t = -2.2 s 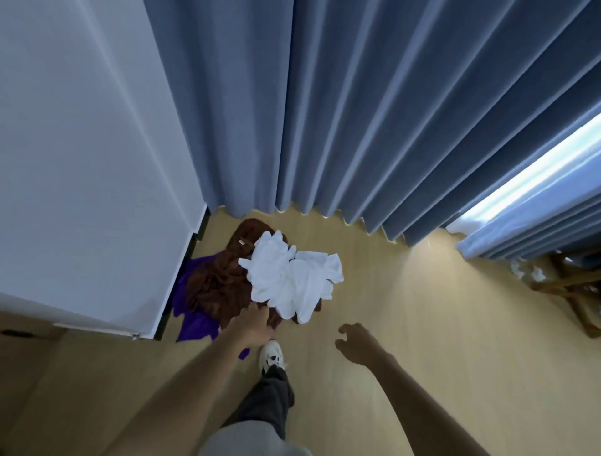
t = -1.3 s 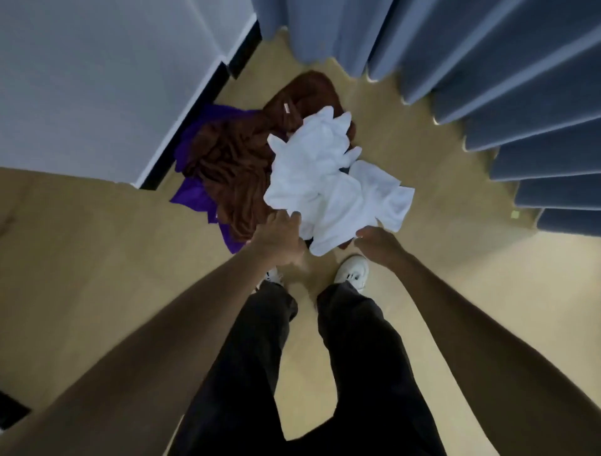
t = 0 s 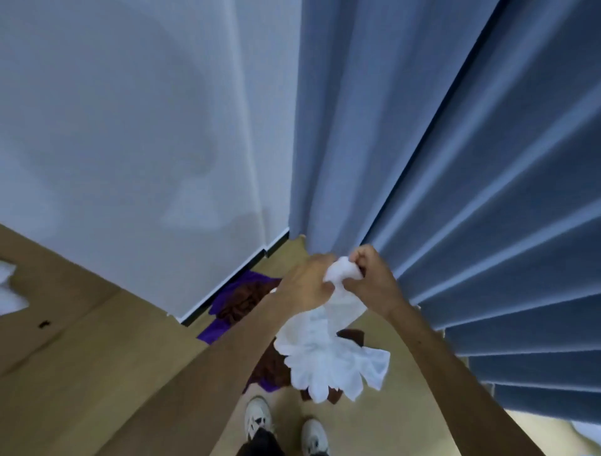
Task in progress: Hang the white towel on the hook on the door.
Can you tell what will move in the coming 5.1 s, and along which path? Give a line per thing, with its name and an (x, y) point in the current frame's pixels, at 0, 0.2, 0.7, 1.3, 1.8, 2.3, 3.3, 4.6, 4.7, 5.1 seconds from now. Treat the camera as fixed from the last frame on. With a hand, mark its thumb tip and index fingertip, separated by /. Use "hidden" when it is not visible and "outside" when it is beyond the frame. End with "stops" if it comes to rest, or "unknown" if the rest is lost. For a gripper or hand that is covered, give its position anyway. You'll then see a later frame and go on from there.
white towel: (331, 301) (301, 280) (203, 277) (212, 306) (49, 449) outside outside outside outside outside
left hand: (327, 279)/(333, 262) (317, 226)/(314, 225) outside (74, 263)/(80, 253) outside unknown
right hand: (344, 282)/(350, 263) (341, 267)/(340, 243) (266, 189)/(250, 205) (84, 195)/(17, 207) outside outside outside outside outside outside

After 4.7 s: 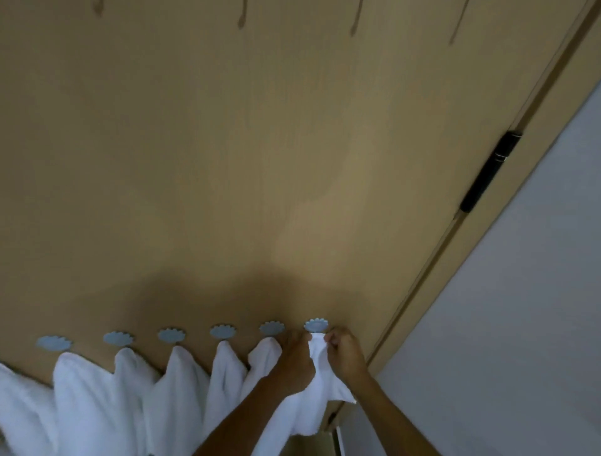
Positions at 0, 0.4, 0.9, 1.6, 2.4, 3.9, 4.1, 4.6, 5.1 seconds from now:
white towel: (308, 395) (308, 411) (303, 405) (318, 401) stops
left hand: (304, 352)/(305, 333) (316, 340)/(316, 346) (310, 347)/(309, 358) outside unknown
right hand: (335, 345)/(326, 343) (322, 350)/(310, 350) (318, 347)/(309, 360) outside unknown

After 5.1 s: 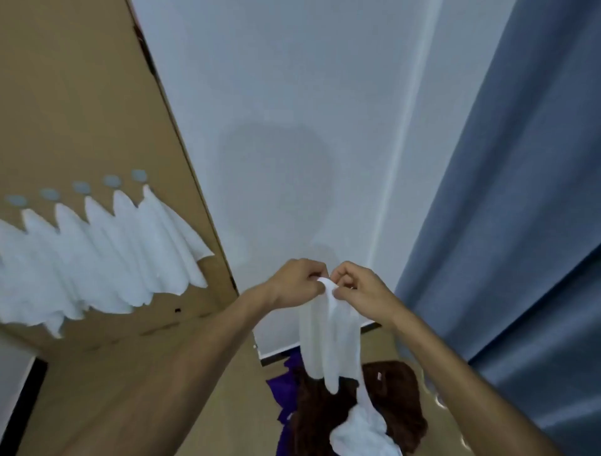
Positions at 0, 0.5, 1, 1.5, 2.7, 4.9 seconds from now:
white towel: (331, 338) (181, 314) outside outside outside outside
left hand: (318, 285)/(326, 289) (113, 222)/(100, 241) outside outside outside outside
right hand: (336, 292)/(331, 288) (134, 224)/(134, 236) outside outside outside outside

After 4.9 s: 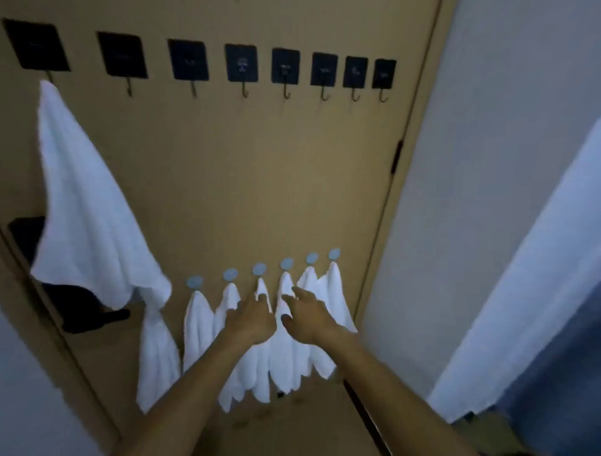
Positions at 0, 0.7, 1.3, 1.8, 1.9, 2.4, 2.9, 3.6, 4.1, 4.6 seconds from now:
left hand: (266, 311)/(257, 294) outside outside outside outside outside outside outside outside outside
right hand: (284, 313)/(286, 291) outside outside outside outside outside outside outside outside outside

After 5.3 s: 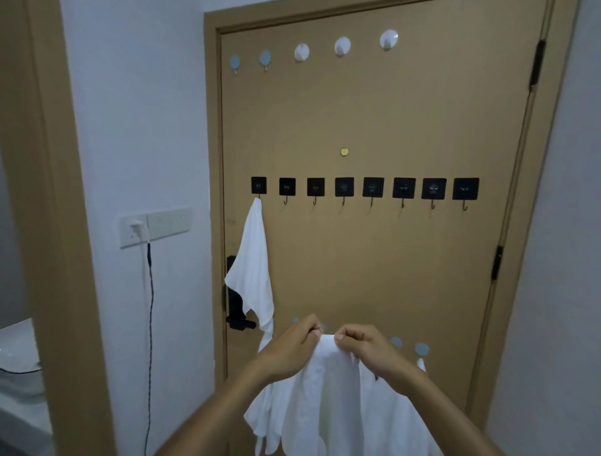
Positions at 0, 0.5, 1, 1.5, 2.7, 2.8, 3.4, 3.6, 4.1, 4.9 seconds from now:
white towel: (324, 400) (298, 305) (285, 264) (283, 222) (284, 252) (286, 257) (282, 276) stops
left hand: (319, 326)/(315, 339) (292, 264)/(296, 268) (275, 229)/(281, 229) (277, 188)/(283, 187) (281, 249)/(277, 240) unknown
right hand: (337, 335)/(344, 350) (303, 272)/(305, 276) (295, 235)/(293, 235) (294, 189)/(292, 188) (285, 248)/(285, 252) (284, 257)/(283, 261) (344, 359)/(350, 358) (434, 448)/(450, 441) outside unknown

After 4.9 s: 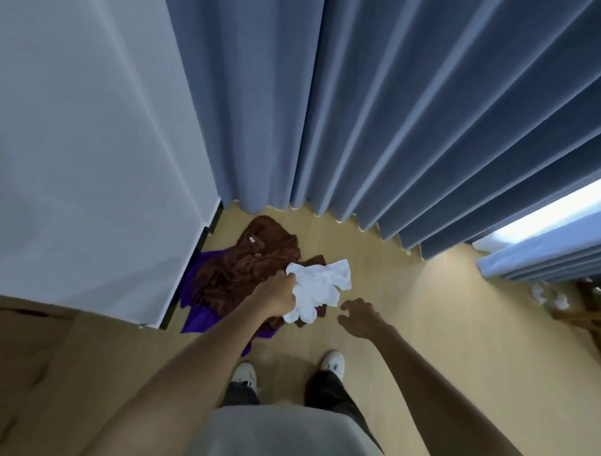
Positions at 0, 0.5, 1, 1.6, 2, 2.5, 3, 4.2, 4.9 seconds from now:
white towel: (317, 287) (317, 287) (317, 287) (314, 290) (307, 287) (277, 228) (213, 257) outside hidden
left hand: (291, 290)/(292, 279) (302, 270)/(294, 262) (298, 288)/(289, 279) (287, 305)/(282, 298) (292, 250)/(289, 237) (283, 190)/(288, 193) (151, 322)/(174, 309) unknown
right hand: (338, 314)/(340, 304) (343, 270)/(343, 269) (315, 286)/(313, 285) (302, 289)/(305, 292) (309, 240)/(313, 242) (311, 155)/(323, 158) (244, 85)/(245, 88) unknown

